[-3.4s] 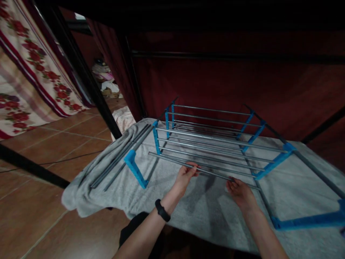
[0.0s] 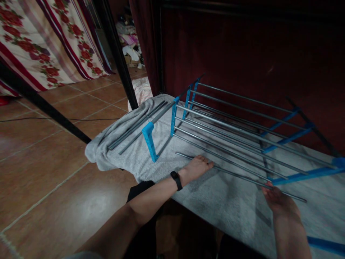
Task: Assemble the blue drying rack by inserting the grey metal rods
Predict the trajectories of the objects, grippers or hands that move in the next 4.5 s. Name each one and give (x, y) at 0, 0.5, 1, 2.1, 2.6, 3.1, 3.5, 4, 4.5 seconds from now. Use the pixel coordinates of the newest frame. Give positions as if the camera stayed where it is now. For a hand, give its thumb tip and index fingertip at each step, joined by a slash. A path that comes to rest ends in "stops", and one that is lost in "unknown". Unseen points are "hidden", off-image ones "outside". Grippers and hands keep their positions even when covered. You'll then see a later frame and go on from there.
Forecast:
grey metal rod: (226, 171) (230, 173) (230, 173) (232, 165) (232, 164) (225, 160) (227, 160) (229, 158) (227, 155)
left hand: (206, 168)/(212, 167) (210, 169)/(216, 167) (209, 170)/(215, 168) (193, 156)/(191, 154) unknown

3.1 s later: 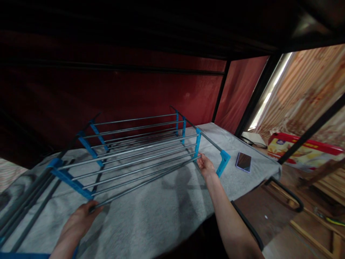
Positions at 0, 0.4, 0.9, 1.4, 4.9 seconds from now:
left hand: (102, 205)/(97, 206) (106, 203)/(103, 201) (101, 198)/(98, 196) (114, 192)/(111, 191) (102, 193)/(97, 198)
right hand: (201, 155)/(202, 155) (196, 156)/(200, 155) (193, 157)/(197, 156) (190, 160)/(193, 158) (197, 161)/(197, 158)

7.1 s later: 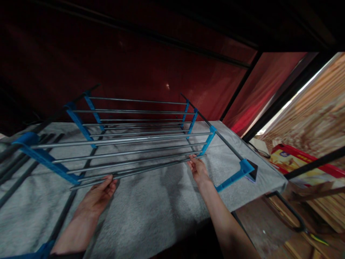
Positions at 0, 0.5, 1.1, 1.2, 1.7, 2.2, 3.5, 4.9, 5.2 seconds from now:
grey metal rod: (149, 168) (151, 169) (155, 170) (154, 171) (153, 173) (150, 175) (150, 178) (153, 180) (150, 176)
left hand: (113, 181)/(110, 178) (117, 181)/(116, 178) (133, 178)/(134, 179) (133, 179)/(132, 176) (136, 185)/(140, 179) (134, 185)/(139, 179) (138, 185)/(142, 180) (156, 183)/(159, 177) (154, 180)/(157, 175)
right hand: (190, 157)/(194, 157) (185, 160)/(189, 159) (183, 161)/(187, 161) (183, 161)/(187, 161) (182, 163)/(186, 163) (195, 157)/(195, 157) (185, 165)/(188, 165) stops

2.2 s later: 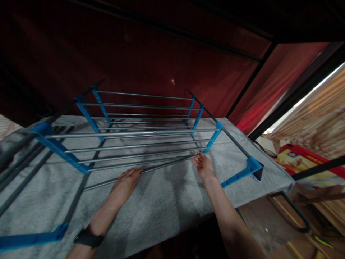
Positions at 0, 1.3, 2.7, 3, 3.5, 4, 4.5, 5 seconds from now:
grey metal rod: (155, 168) (155, 172) (157, 174) (155, 169) (160, 171) (164, 167) stops
left hand: (140, 177)/(144, 172) (144, 178)/(148, 173) (160, 177)/(164, 171) (158, 174)/(162, 168) (151, 177)/(153, 174) (134, 175)/(136, 172) (114, 175)/(118, 171) (111, 175)/(115, 170)
right hand: (199, 153)/(200, 153) (189, 160)/(192, 160) (192, 161)/(193, 162) (190, 161)/(192, 162) (195, 160)/(196, 160) (199, 160)/(199, 159) (201, 160)/(201, 159) (202, 160)/(202, 159)

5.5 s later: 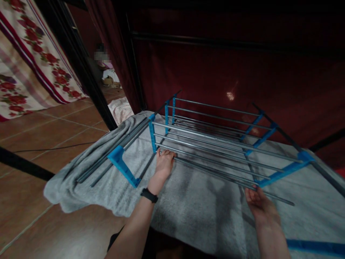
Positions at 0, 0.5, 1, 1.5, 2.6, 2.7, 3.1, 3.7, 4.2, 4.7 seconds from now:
grey metal rod: (211, 173) (207, 171) (200, 169) (201, 171) (194, 170) (194, 170) (198, 170) stops
left hand: (172, 159)/(176, 159) (188, 167)/(191, 166) (187, 167)/(192, 166) (185, 167)/(190, 167) (195, 173)/(194, 171) (195, 172)/(195, 170) (199, 172)/(199, 170) stops
right hand: (257, 190)/(259, 189) (252, 185)/(254, 186) (248, 181)/(250, 183) (268, 191)/(265, 189) (247, 183)/(251, 183) (247, 183)/(251, 184) (256, 185)/(257, 183) (262, 188)/(260, 185) (259, 187)/(259, 184) (251, 185)/(255, 184)

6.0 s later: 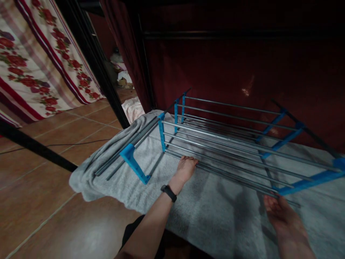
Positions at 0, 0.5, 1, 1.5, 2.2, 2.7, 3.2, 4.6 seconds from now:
left hand: (195, 167)/(197, 168) (191, 165)/(195, 166) (192, 164)/(194, 163) (193, 164)/(195, 163) (210, 177)/(210, 175) (210, 178)/(211, 177) (212, 181)/(213, 179) (200, 170)/(202, 169)
right hand: (277, 199)/(278, 196) (270, 195)/(272, 192) (271, 190)/(275, 192) (270, 191)/(274, 191) (266, 192)/(267, 189) (254, 188)/(256, 187) (244, 186)/(246, 187) (247, 185)/(249, 189)

